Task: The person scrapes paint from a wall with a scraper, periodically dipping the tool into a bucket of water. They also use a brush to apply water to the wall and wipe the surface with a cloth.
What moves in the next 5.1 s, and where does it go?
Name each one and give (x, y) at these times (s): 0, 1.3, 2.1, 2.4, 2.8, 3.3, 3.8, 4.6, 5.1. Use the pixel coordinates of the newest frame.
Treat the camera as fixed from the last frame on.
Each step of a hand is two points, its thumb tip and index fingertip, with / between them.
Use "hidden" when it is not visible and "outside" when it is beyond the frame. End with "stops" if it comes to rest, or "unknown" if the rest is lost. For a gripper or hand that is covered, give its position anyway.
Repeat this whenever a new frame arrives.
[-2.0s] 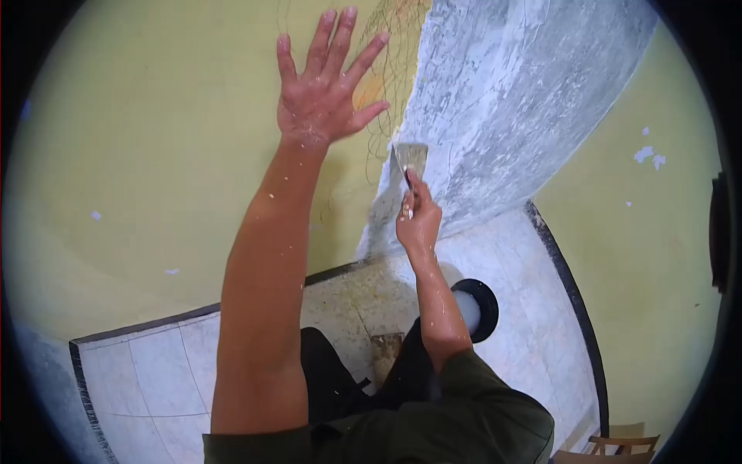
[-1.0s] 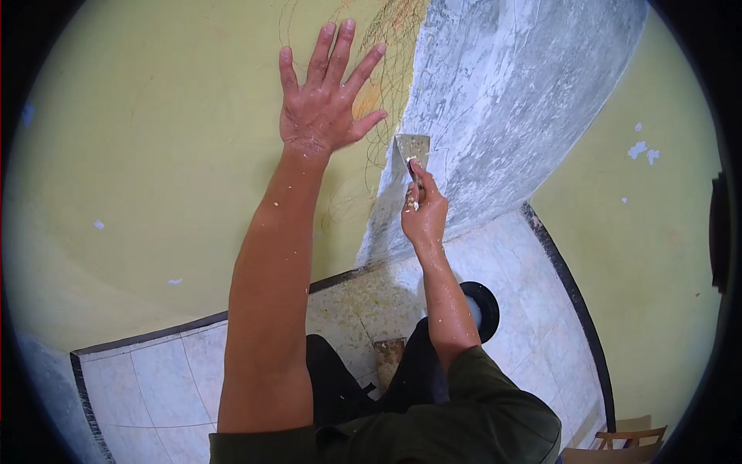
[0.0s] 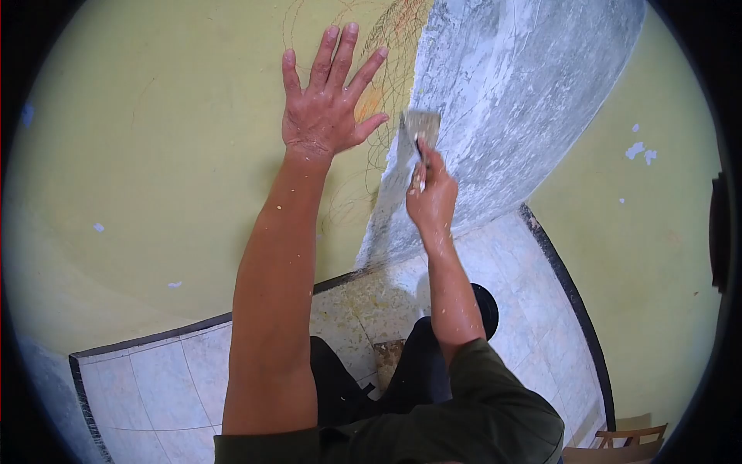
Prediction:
metal paint scraper: (421, 137) (429, 117) (411, 170) (429, 88) (367, 279) (359, 275) (467, 318) (477, 324) (484, 328)
right hand: (421, 166)/(420, 139) (427, 159)/(425, 134) (414, 194)/(413, 171) (428, 126)/(431, 94) (366, 290)/(364, 275) (362, 286)/(359, 275) (470, 321)/(465, 313) (450, 324)/(456, 313) (475, 342)/(487, 331)

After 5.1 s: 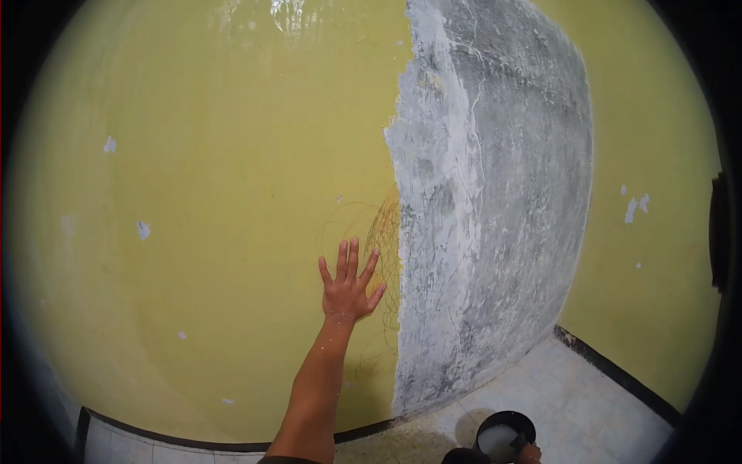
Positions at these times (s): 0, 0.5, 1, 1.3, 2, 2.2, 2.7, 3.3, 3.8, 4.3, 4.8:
metal paint scraper: (519, 444) (504, 392) (398, 382) (398, 410) (396, 426) (385, 427) (379, 429) (390, 432) stops
left hand: (383, 285)/(376, 250) (382, 284)/(376, 249) (381, 283)/(375, 249) (367, 271)/(372, 248) (377, 346)/(348, 331) (370, 370)/(340, 357) (369, 372)/(341, 358) stops
right hand: (510, 458)/(523, 446) (506, 412)/(508, 392) (396, 390)/(392, 386) (395, 414)/(392, 417) (391, 431)/(396, 426) (382, 431)/(383, 428) (380, 430)/(379, 427) (387, 433)/(386, 433) stops

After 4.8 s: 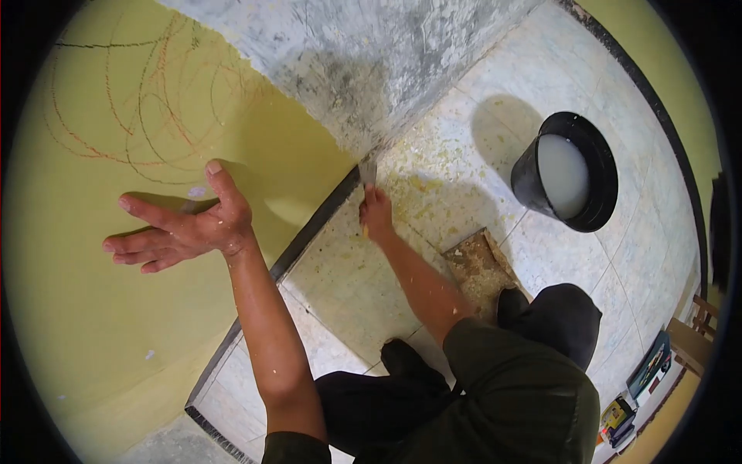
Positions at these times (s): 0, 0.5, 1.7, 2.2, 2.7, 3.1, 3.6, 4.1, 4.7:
metal paint scraper: (369, 183) (378, 161) (377, 172) (379, 165) (371, 153) (377, 158) (377, 164) (352, 154) (353, 158)
right hand: (366, 183)/(364, 197) (373, 166)/(374, 175) (374, 177)/(380, 188) (375, 172)/(381, 181) (364, 162)/(373, 171) (369, 168)/(379, 175) (372, 168)/(383, 178) (352, 168)/(361, 173) (353, 162)/(362, 162)

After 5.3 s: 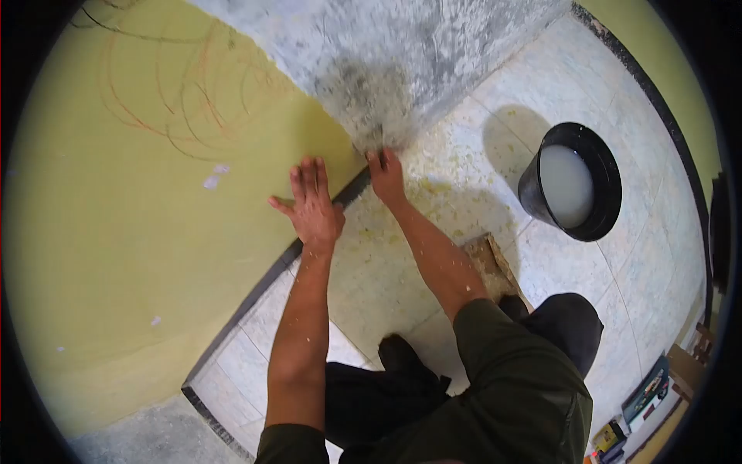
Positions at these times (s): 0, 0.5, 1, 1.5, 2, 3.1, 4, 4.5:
metal paint scraper: (376, 148) (382, 154) (370, 145) (365, 142) (373, 138) (375, 150) (564, 151) (571, 163)
right hand: (370, 158)/(372, 159) (373, 158)/(386, 168) (359, 152)/(371, 158) (355, 148)/(366, 153) (361, 147)/(375, 149) (369, 156)/(384, 167) (568, 160)/(576, 157) (563, 193)/(560, 190)

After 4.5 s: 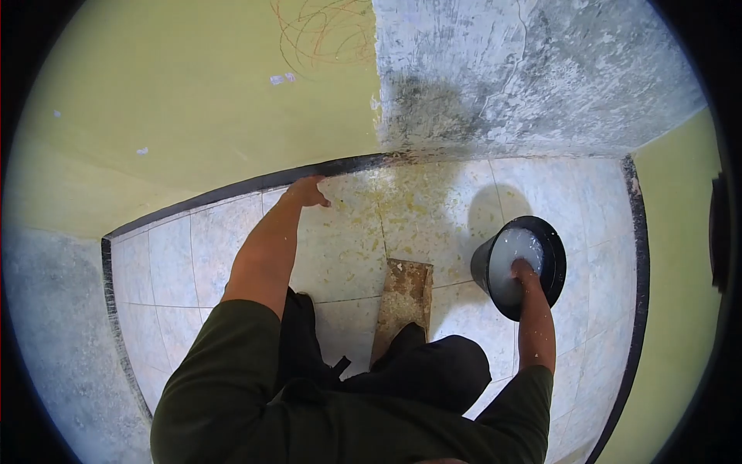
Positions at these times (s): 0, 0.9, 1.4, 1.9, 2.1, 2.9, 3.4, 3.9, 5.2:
metal paint scraper: (528, 251) (528, 273) (430, 106) (389, 134) (389, 133) (387, 125) (396, 129) (394, 136) (386, 132)
left hand: (327, 209)/(324, 176) (299, 129)/(303, 148) (296, 121)/(316, 151) (279, 119)/(320, 113) unknown
right hand: (511, 280)/(510, 277) (528, 283)/(527, 274) (438, 120)/(430, 85) (382, 143)/(394, 129) (382, 138)/(393, 123) (382, 134)/(393, 122) (387, 137)/(398, 125) (386, 144)/(396, 133) (380, 141)/(389, 129)

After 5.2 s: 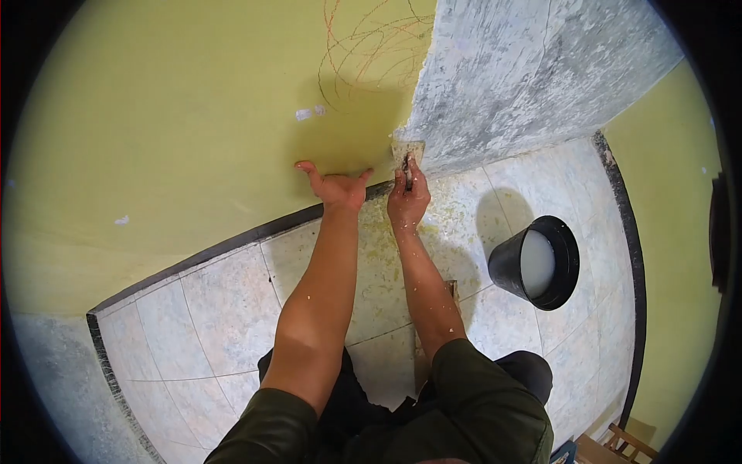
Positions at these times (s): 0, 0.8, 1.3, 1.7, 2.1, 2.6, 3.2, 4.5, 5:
metal paint scraper: (408, 161) (407, 164) (418, 143) (415, 153) (421, 131) (418, 148) (425, 130) (426, 130) (418, 141)
right hand: (402, 171)/(411, 157) (400, 172)/(410, 159) (411, 152)/(422, 136) (411, 158)/(419, 143) (412, 133)/(423, 117) (412, 156)/(422, 142) (417, 140)/(428, 127) (415, 146)/(426, 132) (408, 149)/(416, 137)

